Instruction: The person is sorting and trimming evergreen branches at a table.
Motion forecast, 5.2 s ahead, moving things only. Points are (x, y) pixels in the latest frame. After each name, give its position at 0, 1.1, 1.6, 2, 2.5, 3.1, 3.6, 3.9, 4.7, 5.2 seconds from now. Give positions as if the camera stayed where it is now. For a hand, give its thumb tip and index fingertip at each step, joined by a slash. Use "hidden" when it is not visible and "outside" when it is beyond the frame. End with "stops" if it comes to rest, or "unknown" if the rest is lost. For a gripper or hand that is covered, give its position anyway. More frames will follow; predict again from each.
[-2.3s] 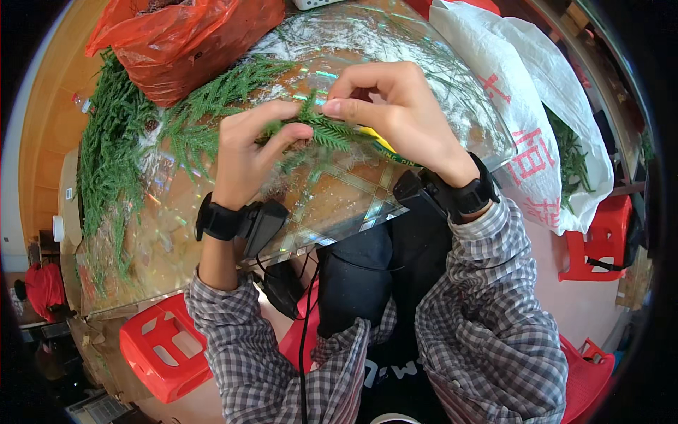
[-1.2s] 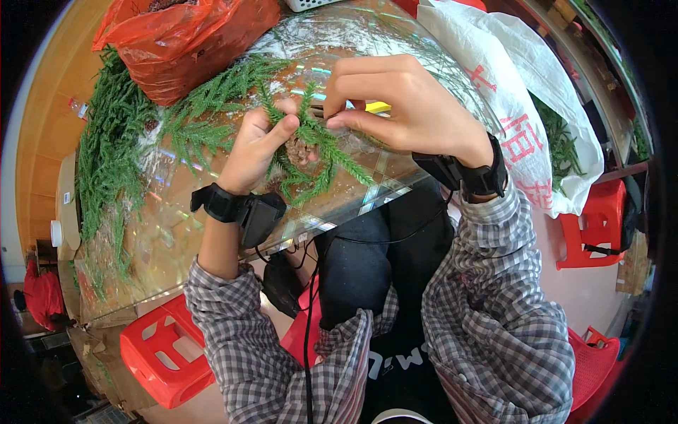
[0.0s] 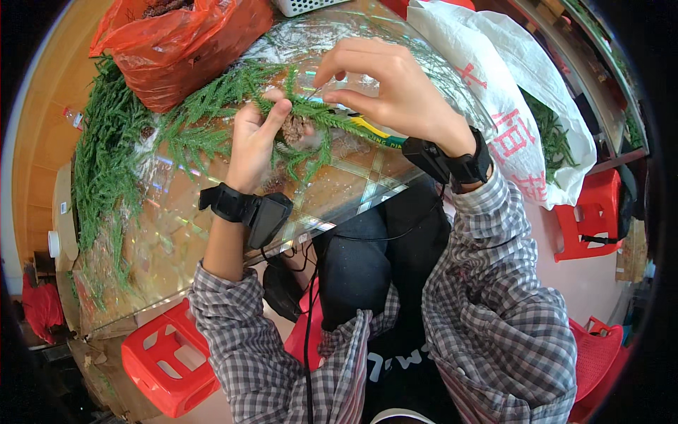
small evergreen wreath with pine cone: (299, 127) (302, 124) (312, 117) (303, 126) (314, 133) (307, 117) (297, 132) (297, 130) (280, 114) (264, 101)
left hand: (285, 101)/(290, 101) (289, 102)/(293, 101) (303, 116)/(306, 98) (298, 108)/(296, 104) (307, 112)/(310, 117) (296, 119)/(297, 104) (284, 111)/(286, 112) (285, 110)/(286, 110) (276, 108)/(270, 99) (253, 94)/(251, 88)
right hand: (330, 96)/(326, 78) (328, 93)/(332, 85) (340, 91)/(342, 98) (350, 91)/(345, 77) (342, 105)/(345, 91) (335, 98)/(334, 99) (330, 100)/(331, 87) (330, 95)/(332, 88) (340, 105)/(341, 81) (380, 150)/(383, 127)

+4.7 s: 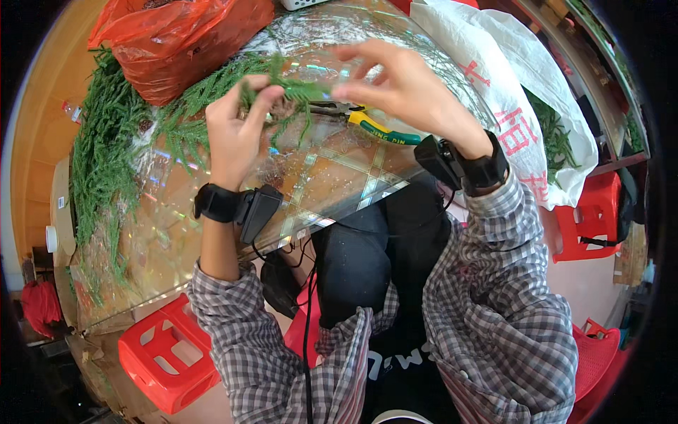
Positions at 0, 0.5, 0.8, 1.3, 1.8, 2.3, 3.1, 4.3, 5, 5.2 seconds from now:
small evergreen wreath with pine cone: (282, 102) (265, 88) (267, 93) (295, 118) (301, 122) (306, 123) (307, 120) (312, 110) (302, 121) (300, 127)
yellow and green pliers: (355, 112) (363, 115) (387, 90) (379, 119) (378, 117) (377, 121) (380, 115) (384, 105) (385, 114) (385, 118)
left hand: (278, 95)/(272, 85) (254, 80)/(252, 75) (263, 88)/(260, 80) (290, 114)/(294, 98) (297, 107)/(303, 103) (301, 106)/(308, 102) (305, 101)/(308, 102) (303, 93)/(315, 95) (294, 107)/(297, 107) (297, 113)/(298, 106)
right hand: (345, 93)/(346, 69) (385, 141)/(389, 118) (402, 121)/(402, 96) (406, 144)/(393, 108) (405, 144)/(390, 107) (405, 143)/(389, 107) (401, 138)/(390, 100) (414, 118)/(400, 89) (407, 128)/(397, 90) (404, 137)/(394, 96)

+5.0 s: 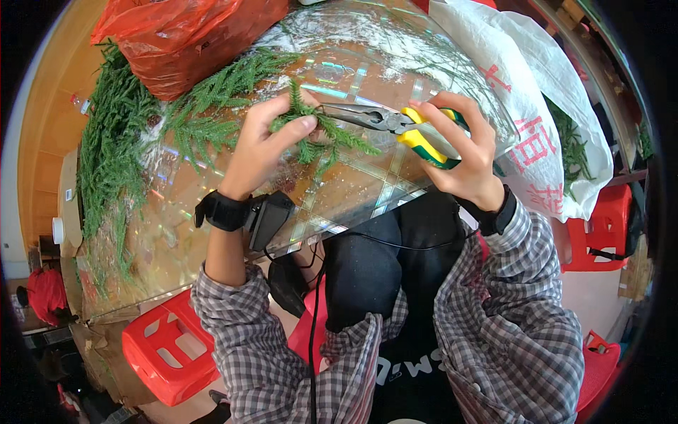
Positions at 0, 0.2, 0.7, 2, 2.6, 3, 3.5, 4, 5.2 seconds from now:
small evergreen wreath with pine cone: (317, 131) (314, 139) (322, 134) (315, 113) (322, 126) (324, 129) (328, 135) (329, 134) (343, 147)
left hand: (308, 117)/(311, 115) (311, 124)/(312, 115) (314, 119)/(322, 119) (315, 106)/(310, 102) (327, 123)/(328, 107) (331, 129)/(334, 111) (332, 135)/(335, 120) (332, 135)/(334, 120) (348, 143)/(348, 127)
right hand: (428, 142)/(422, 103) (425, 152)/(418, 108) (432, 137)/(427, 108) (433, 141)/(428, 100) (437, 154)/(423, 105) (441, 154)/(422, 109) (435, 156)/(419, 113) (431, 153)/(419, 113) (429, 152)/(421, 113)

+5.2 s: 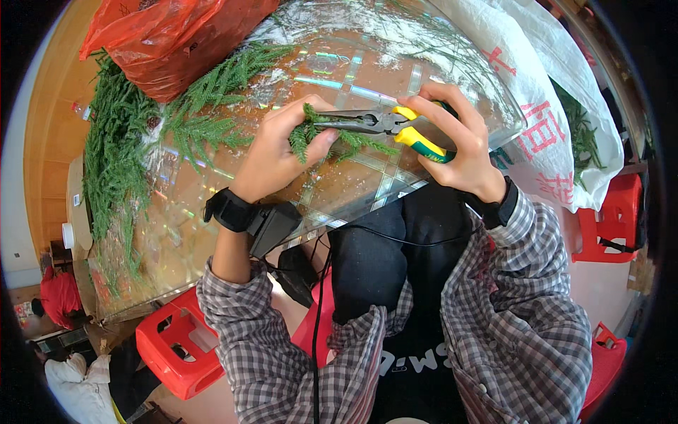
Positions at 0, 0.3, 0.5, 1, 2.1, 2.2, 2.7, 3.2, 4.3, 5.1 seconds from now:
small evergreen wreath with pine cone: (328, 140) (331, 141) (332, 140) (337, 144) (339, 132) (338, 131) (331, 113) (260, 104) outside outside
yellow and green pliers: (400, 124) (399, 124) (399, 125) (400, 129) (396, 122) (396, 120) (400, 106) (389, 86) (412, 101) (412, 101)
left hand: (334, 136)/(333, 120) (335, 136)/(333, 117) (336, 137)/(334, 120) (335, 139)/(336, 123) (340, 127)/(336, 115) (338, 123)/(335, 112) (324, 100)/(328, 102) (223, 84)/(253, 81) (137, 110)/(179, 66) (152, 82)/(192, 57)
right hand: (424, 141)/(411, 101) (422, 141)/(409, 102) (416, 141)/(410, 104) (415, 143)/(413, 108) (423, 137)/(411, 100) (427, 136)/(409, 98) (436, 131)/(423, 88) (393, 121)/(400, 69) unknown

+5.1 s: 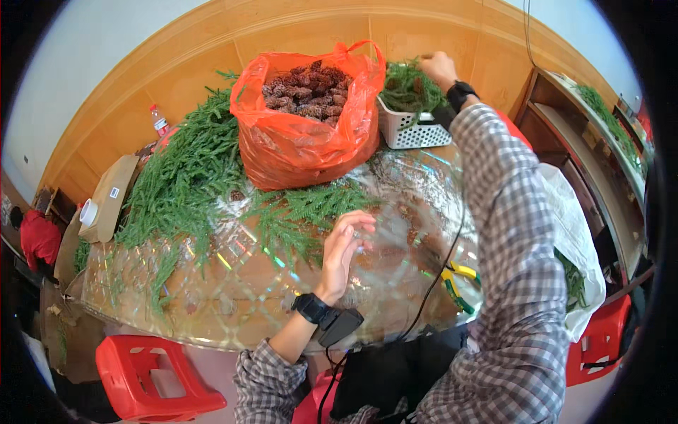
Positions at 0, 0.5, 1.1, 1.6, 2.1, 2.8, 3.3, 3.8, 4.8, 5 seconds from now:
plain evergreen sprig ring: hidden hidden hidden hidden (578, 270) (448, 235) (375, 233) (381, 232) (377, 237) (376, 237)
left hand: (348, 228)/(370, 222) (397, 242)/(412, 234) (403, 249)/(419, 242) (404, 243)/(421, 241) (410, 244)/(426, 244) (370, 246)/(388, 243) (370, 242)/(372, 243) (372, 235)/(379, 237) (353, 229)/(362, 237) (351, 229)/(358, 238)
right hand: (424, 64)/(425, 68) (579, 263)/(577, 258) (578, 275)/(581, 267) (586, 253)/(587, 255) (584, 254)/(580, 260) (488, 225)/(475, 222) (404, 227)/(396, 220) (404, 224)/(398, 224) (402, 237)/(394, 237) (397, 241)/(392, 239)

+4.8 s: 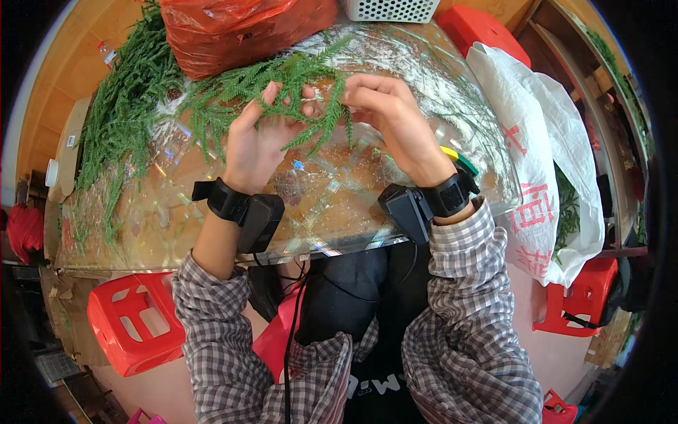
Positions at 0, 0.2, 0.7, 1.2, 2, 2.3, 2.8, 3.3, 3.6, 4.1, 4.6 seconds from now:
plain evergreen sprig ring: (307, 95) (305, 96) (312, 96) (305, 98) (299, 92) (296, 94) (313, 112) (317, 120) (313, 119) (314, 125) (312, 134)
left hand: (268, 85)/(283, 97) (264, 85)/(278, 100) (266, 84)/(282, 100) (234, 79)/(274, 84) (260, 81)/(282, 77) (273, 90)/(279, 87) (297, 104)/(308, 97) (310, 101)/(318, 91) (297, 97)/(310, 90) (293, 107)/(302, 94) (280, 110)/(291, 99)
right hand: (349, 95)/(337, 96) (342, 101)/(334, 100) (349, 72)/(332, 103) (350, 71)/(329, 106) (339, 96)/(331, 118) (338, 104)/(328, 117) (339, 95)/(337, 67) (332, 112)/(326, 84) (328, 112)/(321, 83) (336, 116)/(315, 103) (324, 129)/(322, 118)

